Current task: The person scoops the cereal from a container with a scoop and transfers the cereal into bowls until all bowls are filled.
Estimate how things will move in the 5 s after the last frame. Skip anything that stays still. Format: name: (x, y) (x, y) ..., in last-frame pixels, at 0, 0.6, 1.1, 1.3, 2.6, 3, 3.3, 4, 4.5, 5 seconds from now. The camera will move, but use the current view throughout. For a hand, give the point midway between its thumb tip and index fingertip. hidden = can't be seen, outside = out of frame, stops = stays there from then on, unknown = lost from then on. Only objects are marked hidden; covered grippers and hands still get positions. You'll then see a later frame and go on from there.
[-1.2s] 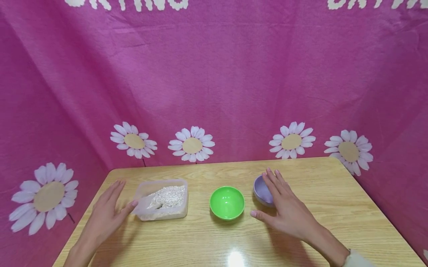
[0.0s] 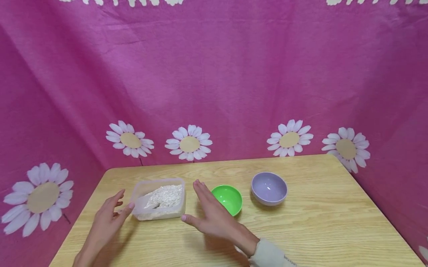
translucent plastic scoop: (142, 203) (142, 203) (142, 203) (142, 203) (145, 197) (144, 198) (143, 198) (140, 197) (137, 195) (134, 193)
left hand: (135, 193) (138, 197) (140, 198) (139, 199) (148, 191) (145, 194) (144, 194) (140, 193) (137, 192) (133, 191)
right hand: (192, 195) (183, 198) (181, 195) stops

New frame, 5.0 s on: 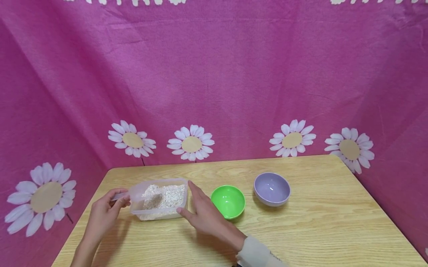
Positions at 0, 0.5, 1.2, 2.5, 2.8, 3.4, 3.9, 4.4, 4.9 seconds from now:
translucent plastic scoop: (136, 193) (145, 189) (175, 182) (209, 193) (210, 191) (208, 185) (199, 185) (172, 181) (152, 185)
left hand: (136, 191) (144, 187) (172, 181) (206, 188) (207, 187) (206, 182) (195, 182) (167, 179) (148, 183)
right hand: (189, 190) (223, 185) (238, 193) (239, 201) (239, 201) unknown

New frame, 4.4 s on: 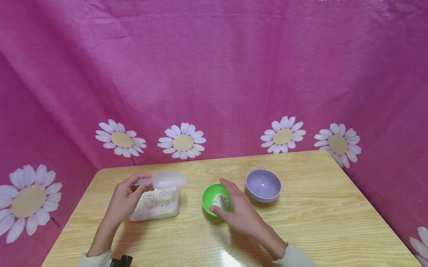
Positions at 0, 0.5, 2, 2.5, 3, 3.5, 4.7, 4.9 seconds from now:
translucent plastic scoop: (163, 180) (142, 185) (148, 192) (153, 192) (154, 192) (149, 191) (162, 183) (173, 182)
left hand: (158, 178) (138, 183) (147, 190) (153, 189) (154, 189) (146, 190) (158, 183) (169, 181)
right hand: (218, 189) (198, 191) (177, 193) (177, 193) (177, 193) (179, 192) (224, 186) (228, 189)

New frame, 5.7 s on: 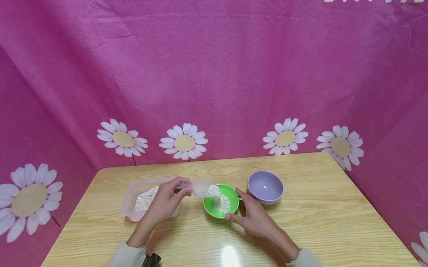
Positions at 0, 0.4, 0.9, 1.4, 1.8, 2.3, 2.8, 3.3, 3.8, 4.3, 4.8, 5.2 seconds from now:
translucent plastic scoop: (198, 188) (202, 187) (199, 183) (199, 184) (185, 182) (157, 182) (138, 187) (132, 193) (143, 197) (152, 197) (154, 198) (150, 196)
left hand: (195, 185) (198, 184) (197, 180) (196, 182) (179, 180) (152, 183) (136, 187) (128, 191) (141, 194) (153, 193) (155, 194) (149, 194)
right hand: (233, 198) (233, 198) (233, 198) (233, 198) (231, 192) (210, 190) (190, 195) (182, 199) (181, 195) (180, 194) (180, 195) (183, 196)

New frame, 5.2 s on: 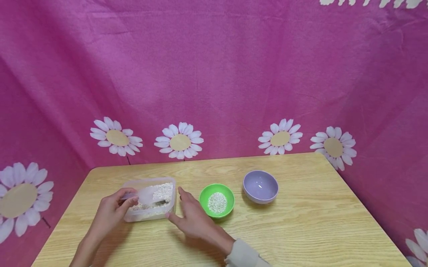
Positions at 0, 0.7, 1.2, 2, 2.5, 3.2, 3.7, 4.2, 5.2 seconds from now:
translucent plastic scoop: (144, 196) (128, 192) (136, 187) (170, 181) (191, 187) (197, 194) (195, 185) (187, 182) (129, 189)
left hand: (143, 193) (125, 192) (133, 187) (167, 182) (187, 185) (195, 189) (192, 182) (182, 180) (125, 187)
right hand: (178, 196) (191, 191) (210, 187) (227, 190) (228, 198) (229, 198) (228, 198) (229, 198) (185, 196)

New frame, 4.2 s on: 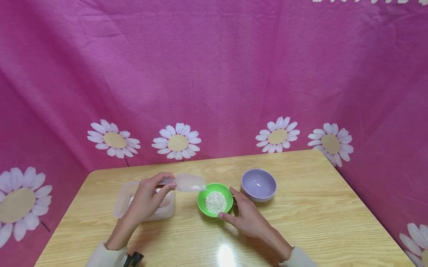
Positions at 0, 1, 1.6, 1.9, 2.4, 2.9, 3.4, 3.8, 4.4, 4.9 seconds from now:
translucent plastic scoop: (185, 182) (127, 190) (128, 195) (135, 197) (144, 197) (138, 198) (126, 194) (138, 190) (172, 184) (192, 186)
left hand: (180, 181) (123, 189) (126, 193) (133, 194) (144, 195) (137, 196) (124, 193) (134, 190) (169, 183) (188, 184)
right hand: (227, 197) (183, 197) (175, 197) (173, 196) (173, 194) (174, 194) (180, 193) (194, 189) (221, 188) (227, 194)

